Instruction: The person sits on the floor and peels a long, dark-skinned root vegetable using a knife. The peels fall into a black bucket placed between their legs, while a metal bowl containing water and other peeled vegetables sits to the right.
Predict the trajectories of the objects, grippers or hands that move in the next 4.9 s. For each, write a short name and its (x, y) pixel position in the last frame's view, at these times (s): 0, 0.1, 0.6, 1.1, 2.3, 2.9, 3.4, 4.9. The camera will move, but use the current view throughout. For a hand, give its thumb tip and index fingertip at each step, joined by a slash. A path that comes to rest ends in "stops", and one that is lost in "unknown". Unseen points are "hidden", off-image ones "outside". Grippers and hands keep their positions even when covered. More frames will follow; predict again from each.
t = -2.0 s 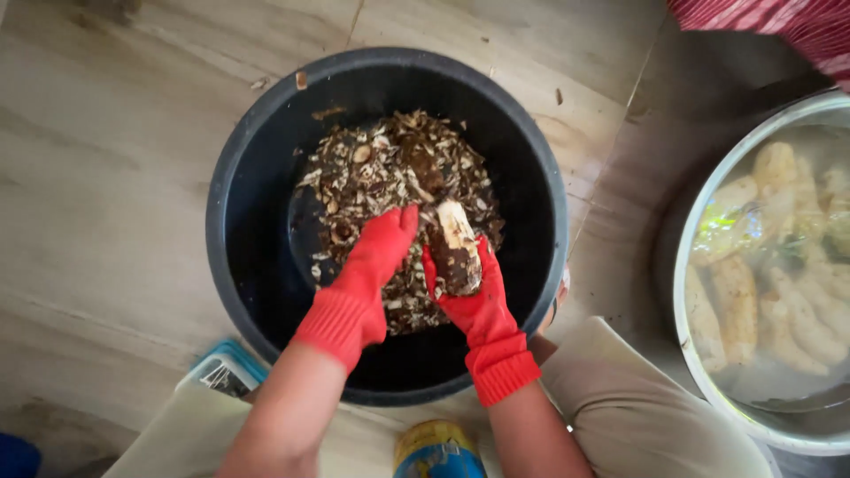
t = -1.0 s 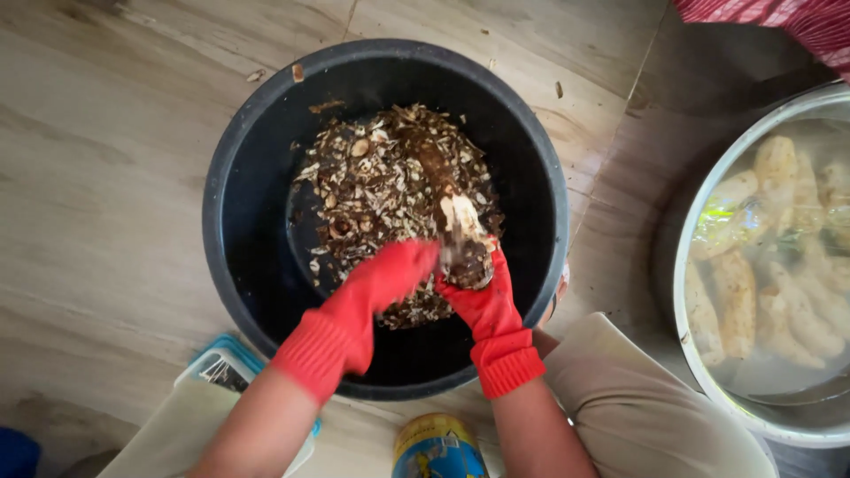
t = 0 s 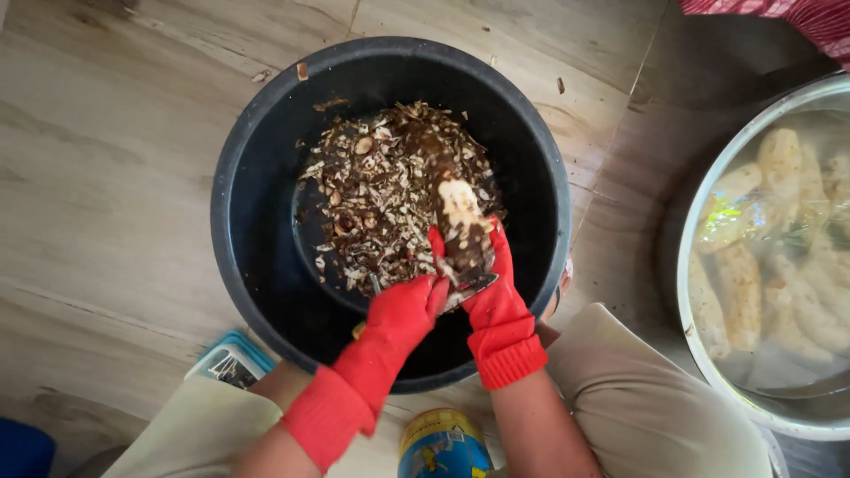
long brown root vegetable, partly peeled: (456, 198) (456, 199) (450, 193) (443, 197) (435, 193) (452, 199) stops
yellow-handled peeling knife: (450, 296) (447, 279) (447, 289) (440, 275) (440, 286) (443, 245) (447, 182) (451, 241)
left hand: (447, 283)/(434, 291) (445, 281)/(430, 294) (441, 276)/(427, 282) (438, 261)/(420, 275) (440, 267)/(416, 286) (446, 235)/(430, 262) (448, 178)/(440, 199) (450, 237)/(436, 242)
right hand: (487, 212)/(463, 214) (488, 210)/(462, 213) (488, 209)/(456, 210) (488, 218)/(457, 218) (477, 214)/(446, 204) (479, 224)/(450, 222) (488, 224)/(457, 226) (488, 230)/(464, 232)

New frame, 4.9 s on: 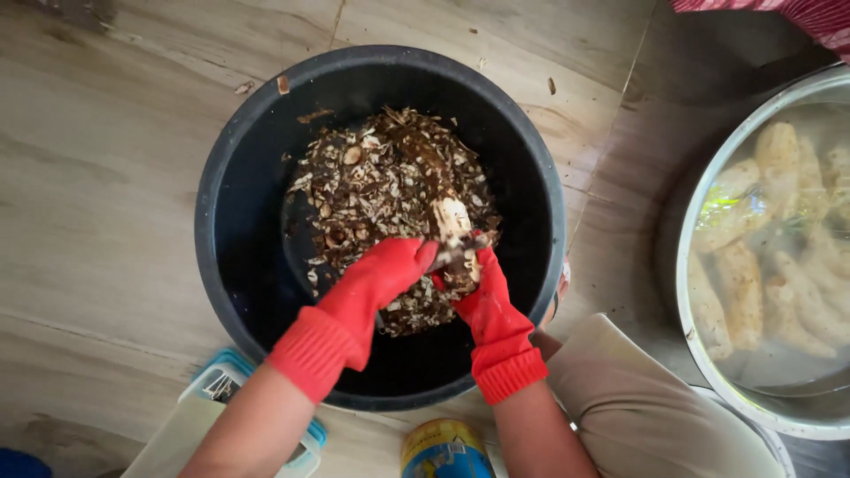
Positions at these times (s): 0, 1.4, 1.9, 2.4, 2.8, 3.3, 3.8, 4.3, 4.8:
long brown root vegetable, partly peeled: (446, 207) (444, 204) (435, 202) (432, 198) (430, 195) (429, 198) (424, 198) (435, 206) (439, 212)
yellow-handled peeling knife: (440, 256) (435, 249) (433, 240) (419, 251) (423, 273) (419, 295) (413, 278) (397, 293) (423, 198)
left hand: (437, 254)/(424, 257) (432, 247)/(427, 274) (427, 235)/(413, 254) (409, 239)/(401, 263) (409, 266)/(404, 282) (415, 280)/(390, 291) (406, 269)/(381, 280) (388, 301)/(367, 308) (419, 188)/(406, 191)
right hand: (479, 240)/(455, 243) (496, 234)/(466, 233) (485, 221)/(455, 228) (482, 226)/(450, 225) (479, 235)/(446, 230) (473, 227)/(438, 221) (472, 221)/(438, 221) (451, 238)/(429, 220) (468, 238)/(438, 248)

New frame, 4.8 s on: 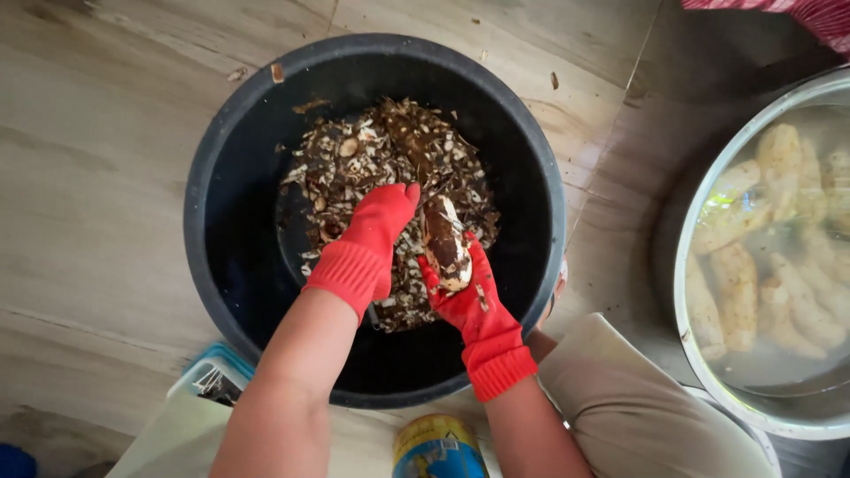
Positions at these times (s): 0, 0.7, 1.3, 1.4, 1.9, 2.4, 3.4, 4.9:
yellow-handled peeling knife: (422, 191) (435, 196) (423, 207) (425, 189) (439, 263) (439, 234) (431, 204) (436, 251)
left hand: (418, 181)/(404, 183) (430, 190)/(414, 193) (426, 206)/(409, 219) (427, 194)/(409, 202) (433, 263)/(422, 288) (439, 245)/(427, 257) (433, 208)/(417, 217) (431, 241)/(418, 270)
right hand: (467, 233)/(437, 243) (472, 235)/(438, 248) (470, 240)/(435, 247) (475, 235)/(436, 246) (455, 245)/(434, 250) (472, 239)/(434, 243) stops

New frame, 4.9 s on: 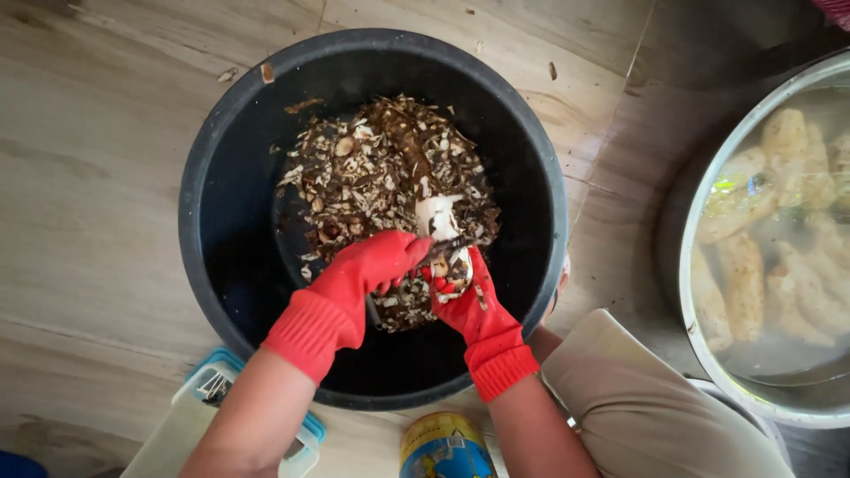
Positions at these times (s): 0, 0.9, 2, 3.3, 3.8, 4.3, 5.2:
yellow-handled peeling knife: (433, 252) (438, 301) (435, 294) (417, 273) (434, 266) (431, 286) (407, 201)
left hand: (428, 242)/(415, 272) (434, 288)/(420, 293) (429, 290)/(409, 281) (402, 276)/(408, 279) (430, 267)/(405, 248) (424, 279)/(395, 255) (400, 195)/(397, 213)
right hand: (471, 236)/(434, 240) (463, 223)/(438, 228) (438, 240)/(438, 237) (412, 268)/(445, 233) (404, 277)/(442, 226) (409, 285)/(438, 233) (458, 232)/(443, 238)

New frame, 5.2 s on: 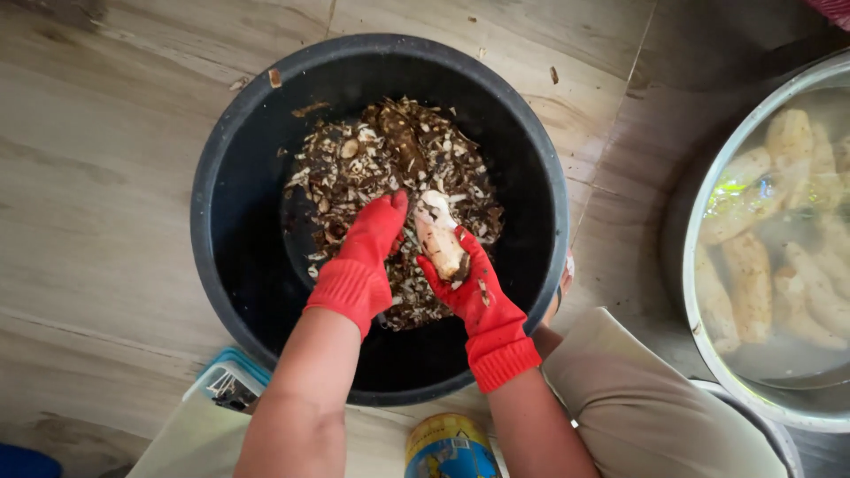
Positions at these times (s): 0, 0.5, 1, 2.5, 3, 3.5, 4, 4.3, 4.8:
long brown root vegetable, partly peeled: (430, 202) (426, 203) (422, 201) (421, 202) (412, 195) (458, 211) (573, 208) (601, 204) (581, 180)
yellow-handled peeling knife: (409, 199) (397, 223) (420, 230) (435, 280) (387, 277) (380, 271) (420, 386) (433, 360) (442, 317)
left hand: (402, 193)/(400, 211) (392, 221)/(398, 241) (411, 232)/(417, 257) (424, 283)/(431, 297) (423, 226)/(415, 229) (414, 317)/(387, 229) (378, 438)/(411, 361) (371, 417)/(418, 319) (384, 362)/(430, 276)
right hand: (459, 229)/(445, 235) (464, 233)/(442, 239) (472, 234)/(446, 246) (454, 227)/(435, 243) (401, 287)/(429, 247) (439, 225)/(406, 207) (530, 231)/(517, 164) (549, 222)/(536, 149) (618, 184)/(531, 156)

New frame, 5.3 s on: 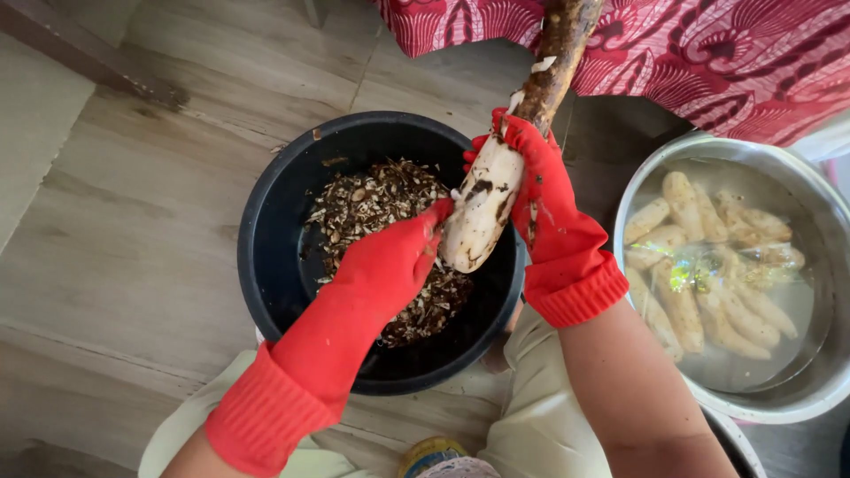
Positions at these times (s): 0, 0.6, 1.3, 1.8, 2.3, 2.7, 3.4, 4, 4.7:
long brown root vegetable, partly peeled: (522, 127) (508, 127) (494, 127) (484, 131) (481, 127) (477, 132) (474, 133) (482, 128) (470, 138)
yellow-handled peeling knife: (442, 222) (448, 222) (439, 225) (443, 228) (439, 220) (437, 219) (401, 198) (437, 232) (427, 247)
left hand: (434, 235)/(439, 208) (416, 251)/(441, 191) (412, 247)/(434, 208) (429, 242)/(421, 216) (440, 232)/(423, 205) (426, 254)/(431, 197) (423, 211)/(421, 192) (393, 246)/(433, 205) (390, 259)/(419, 222)
right hand: (505, 123)/(508, 114) (489, 125)/(474, 126) (478, 125)/(458, 135) (467, 129)/(449, 142) (467, 124)/(450, 137) (462, 128)/(446, 141) (473, 124)/(448, 140) (475, 117)/(455, 131) (464, 122)/(446, 139)

